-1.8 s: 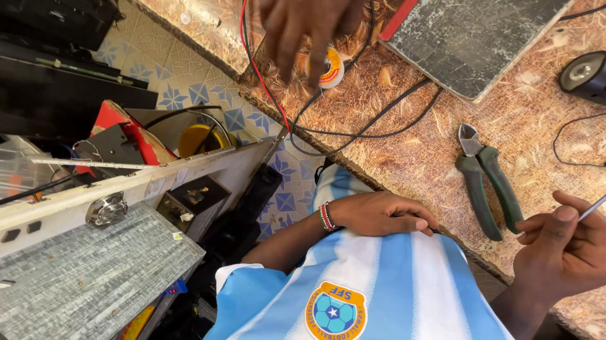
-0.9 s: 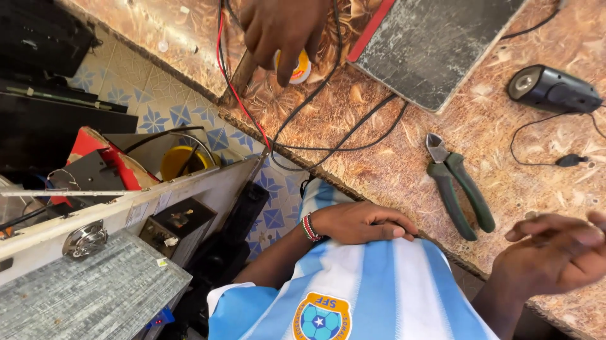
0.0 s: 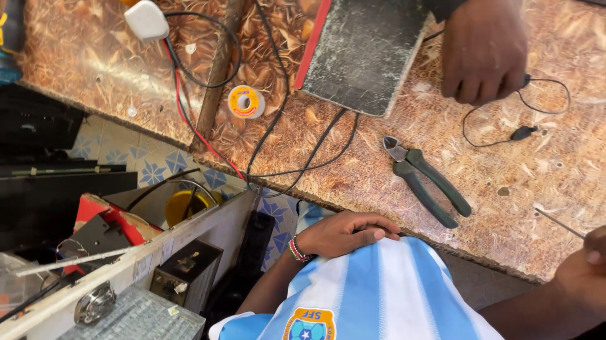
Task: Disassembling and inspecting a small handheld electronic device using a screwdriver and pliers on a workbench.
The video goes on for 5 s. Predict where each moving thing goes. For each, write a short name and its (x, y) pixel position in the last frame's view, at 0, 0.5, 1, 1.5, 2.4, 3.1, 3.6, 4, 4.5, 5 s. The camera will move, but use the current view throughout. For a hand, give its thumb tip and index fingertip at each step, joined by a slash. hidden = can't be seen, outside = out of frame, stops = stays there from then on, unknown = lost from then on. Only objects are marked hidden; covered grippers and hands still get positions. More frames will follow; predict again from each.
screwdriver with clear purple handle: hidden outside outside outside outside outside outside (556, 219) (556, 218) (578, 217)
left hand: (382, 232)/(400, 230) (412, 235)/(422, 231) (420, 241)/(424, 237) (423, 244)/(429, 238) (414, 244)/(430, 242) (412, 246)/(429, 241) (410, 245)/(427, 242) (404, 243)/(422, 241) (393, 242)/(412, 238) (385, 250)/(413, 245)

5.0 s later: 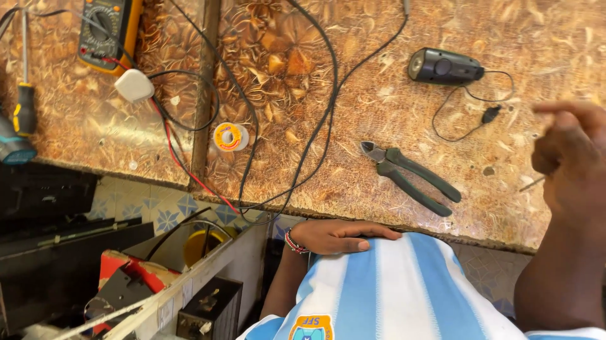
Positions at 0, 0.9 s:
screwdriver with clear purple handle: (537, 181) outside
left hand: (367, 245)/(396, 237) (393, 248)/(413, 239)
right hand: (564, 118)/(541, 116) outside

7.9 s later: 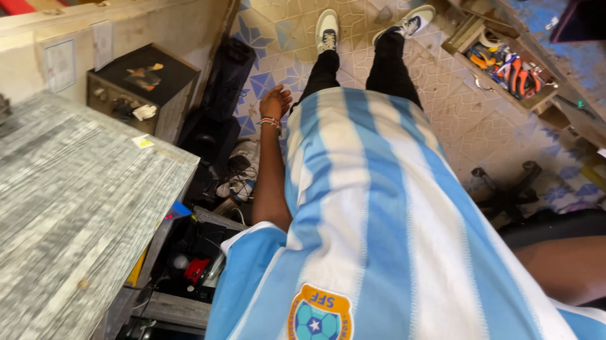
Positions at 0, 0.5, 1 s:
left hand: (281, 89)/(285, 85) (274, 67)/(285, 62) (282, 80)/(288, 67)

